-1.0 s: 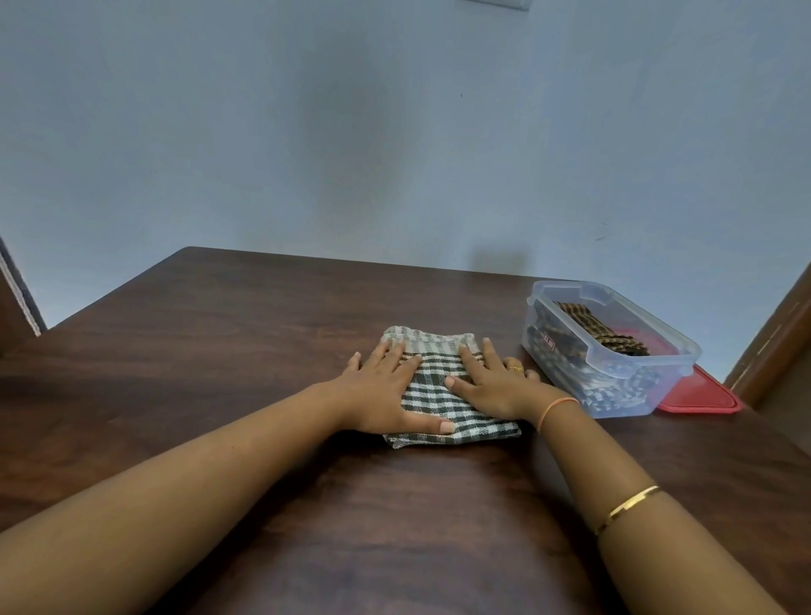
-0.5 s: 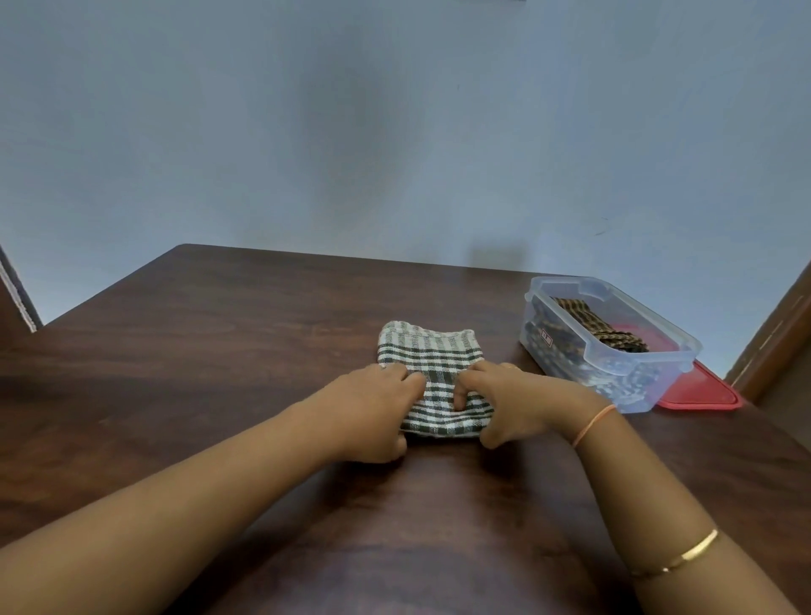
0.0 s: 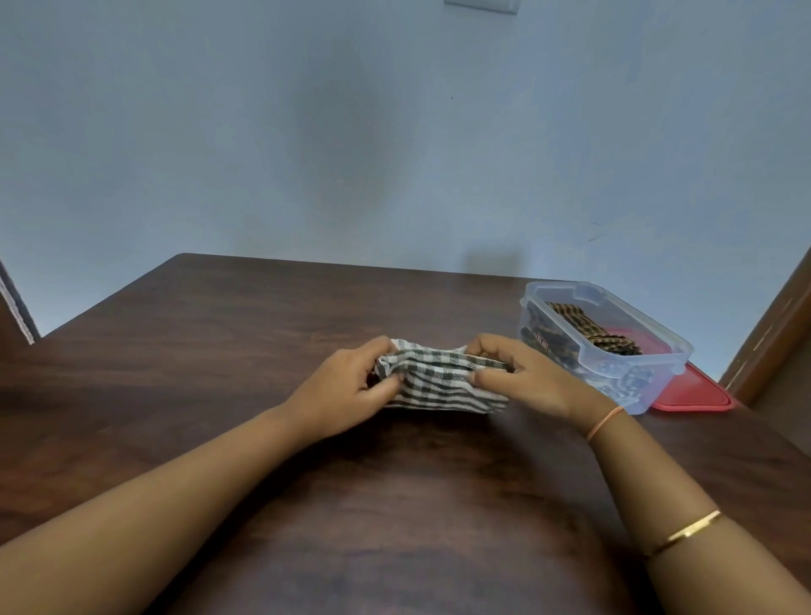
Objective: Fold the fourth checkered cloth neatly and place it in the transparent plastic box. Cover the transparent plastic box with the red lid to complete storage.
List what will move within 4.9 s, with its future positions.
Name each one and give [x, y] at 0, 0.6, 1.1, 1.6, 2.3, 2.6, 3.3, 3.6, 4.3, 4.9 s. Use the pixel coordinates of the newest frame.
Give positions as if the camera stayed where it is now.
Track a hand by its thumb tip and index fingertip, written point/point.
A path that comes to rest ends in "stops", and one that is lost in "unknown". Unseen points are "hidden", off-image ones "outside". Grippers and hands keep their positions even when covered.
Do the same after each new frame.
black and white checkered cloth: [438, 379] [434, 372] [434, 371] [451, 359] [594, 257] [597, 319] [595, 320] [595, 320] [595, 320] hidden
red plastic lid: [679, 384] [679, 384] [679, 384] [679, 384] [679, 384] [679, 384] [679, 384] [680, 386] [647, 276] [617, 306]
left hand: [407, 373]/[401, 372] [402, 343]/[372, 323] [425, 375]/[419, 359] [404, 328]/[412, 322] [576, 312]/[559, 308] [573, 321]/[571, 317] [574, 321]/[559, 317] [571, 323]/[568, 317] [573, 324]/[574, 318] [556, 306]/[542, 330]
right hand: [463, 382]/[467, 376] [456, 350]/[479, 341] [434, 383]/[441, 363] [472, 349]/[475, 350] [597, 291]/[598, 281] [584, 285]/[572, 295] [689, 274]/[669, 265] [656, 367]/[674, 369] [619, 279]/[620, 267] [593, 299]/[589, 309]

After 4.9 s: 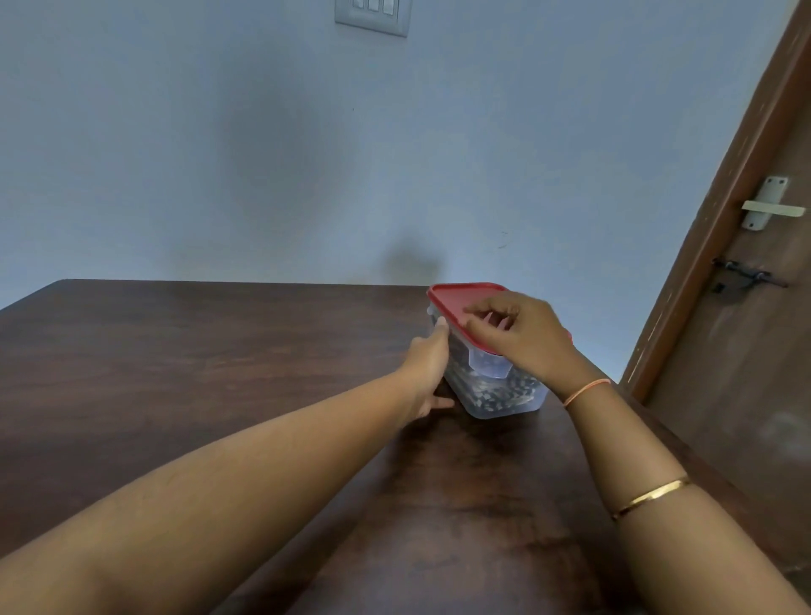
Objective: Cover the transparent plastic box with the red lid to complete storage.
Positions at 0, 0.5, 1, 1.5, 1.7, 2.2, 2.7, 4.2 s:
transparent plastic box: [489, 363] [494, 363] [493, 363] [497, 359] [494, 361] [489, 358] [483, 361] [470, 357]
red plastic lid: [478, 311] [493, 317] [494, 319] [499, 317] [496, 318] [494, 320] [487, 324] [476, 314]
left hand: [447, 314]/[442, 337] [497, 330]/[488, 383] [495, 338]/[488, 377] [466, 299]/[444, 281] [457, 281]/[444, 261] [436, 287]/[438, 295] [434, 284]/[434, 295] [417, 292]/[408, 304]
right hand: [475, 305]/[475, 314] [545, 318]/[552, 342] [542, 321]/[557, 342] [524, 272]/[531, 257] [489, 292]/[490, 269] [479, 290]/[493, 303] [473, 286]/[491, 302] [523, 322]/[531, 332]

